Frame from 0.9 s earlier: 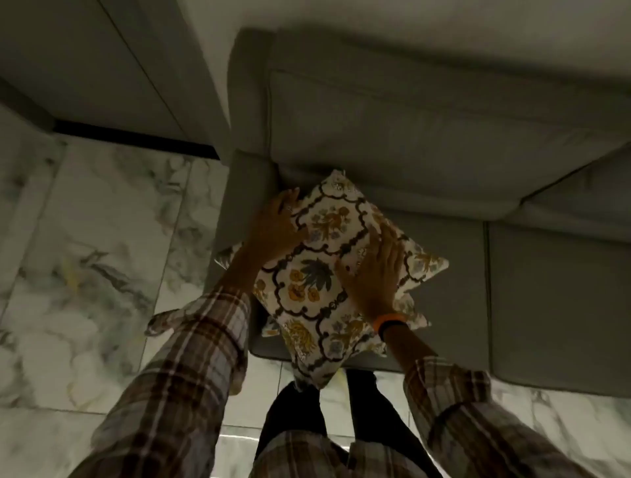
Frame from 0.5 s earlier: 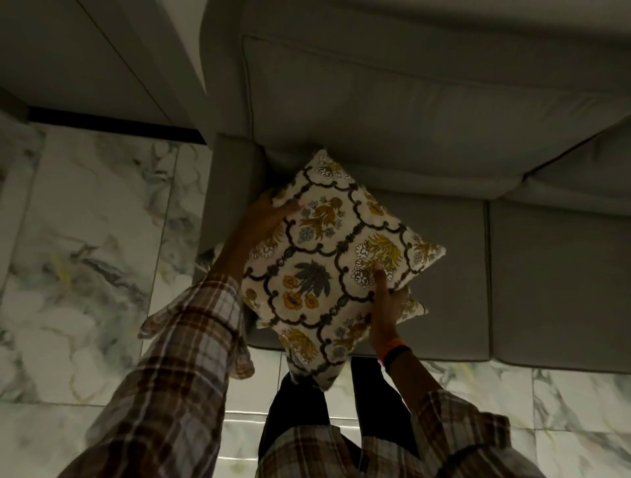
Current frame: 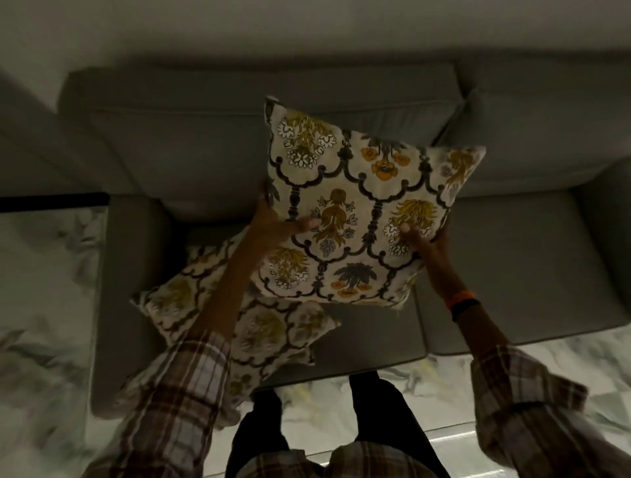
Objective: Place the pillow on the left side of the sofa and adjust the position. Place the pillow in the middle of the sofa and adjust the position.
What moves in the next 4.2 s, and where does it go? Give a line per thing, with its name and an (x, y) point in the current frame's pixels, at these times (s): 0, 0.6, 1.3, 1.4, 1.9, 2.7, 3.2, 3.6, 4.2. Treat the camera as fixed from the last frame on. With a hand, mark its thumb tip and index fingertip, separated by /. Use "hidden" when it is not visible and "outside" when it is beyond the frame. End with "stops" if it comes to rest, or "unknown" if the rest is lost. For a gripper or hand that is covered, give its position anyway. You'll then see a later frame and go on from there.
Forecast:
floral patterned pillow: (357, 212) (421, 192) (418, 201) stops
floral patterned pillow: (237, 315) (237, 315) (237, 315) (237, 315) (231, 313) (389, 269) (567, 220) (625, 183) (623, 184)
left hand: (321, 223)/(284, 189) (401, 218)/(369, 192) (353, 263)/(332, 235) (322, 268)/(302, 246) (192, 305)/(151, 315) (365, 285)/(336, 277) (529, 257)/(521, 230) (587, 214)/(554, 194) (565, 226)/(539, 190)
right hand: (401, 225)/(425, 200) (449, 209)/(462, 187) (358, 280)/(380, 255) (324, 299)/(344, 270) (252, 285)/(287, 265) (422, 281)/(423, 261) (592, 234)/(580, 218) outside (603, 213)/(606, 219)

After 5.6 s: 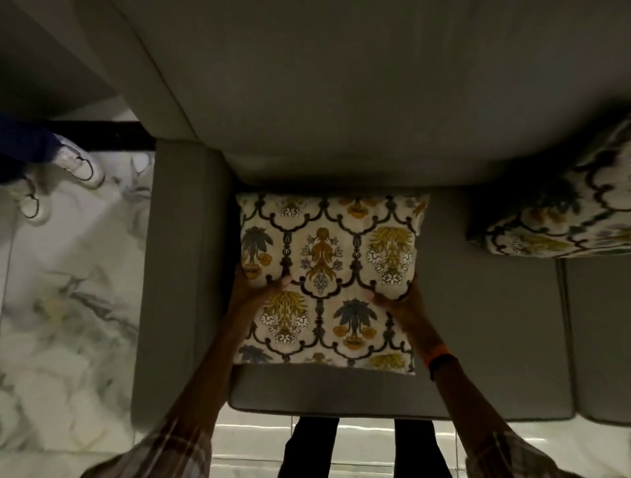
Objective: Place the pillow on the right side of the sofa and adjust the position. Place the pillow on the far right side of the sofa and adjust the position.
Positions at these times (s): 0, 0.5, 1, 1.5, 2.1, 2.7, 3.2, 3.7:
floral patterned pillow: (577, 212) (577, 212) (577, 212) (577, 212) (577, 212) (581, 184) (511, 189) (511, 189)
floral patterned pillow: (327, 281) (314, 193) (318, 197) (312, 202) (312, 202) (312, 202) (312, 202) hidden
left hand: (290, 286)/(265, 259) (286, 236)/(240, 199) (286, 237)/(237, 194) (341, 285)/(309, 232) (564, 273)/(520, 204) (630, 229)/(573, 196) outside outside
right hand: (364, 299)/(387, 263) (347, 233)/(383, 194) (346, 235)/(390, 195) (364, 273)/(405, 234) outside outside outside outside

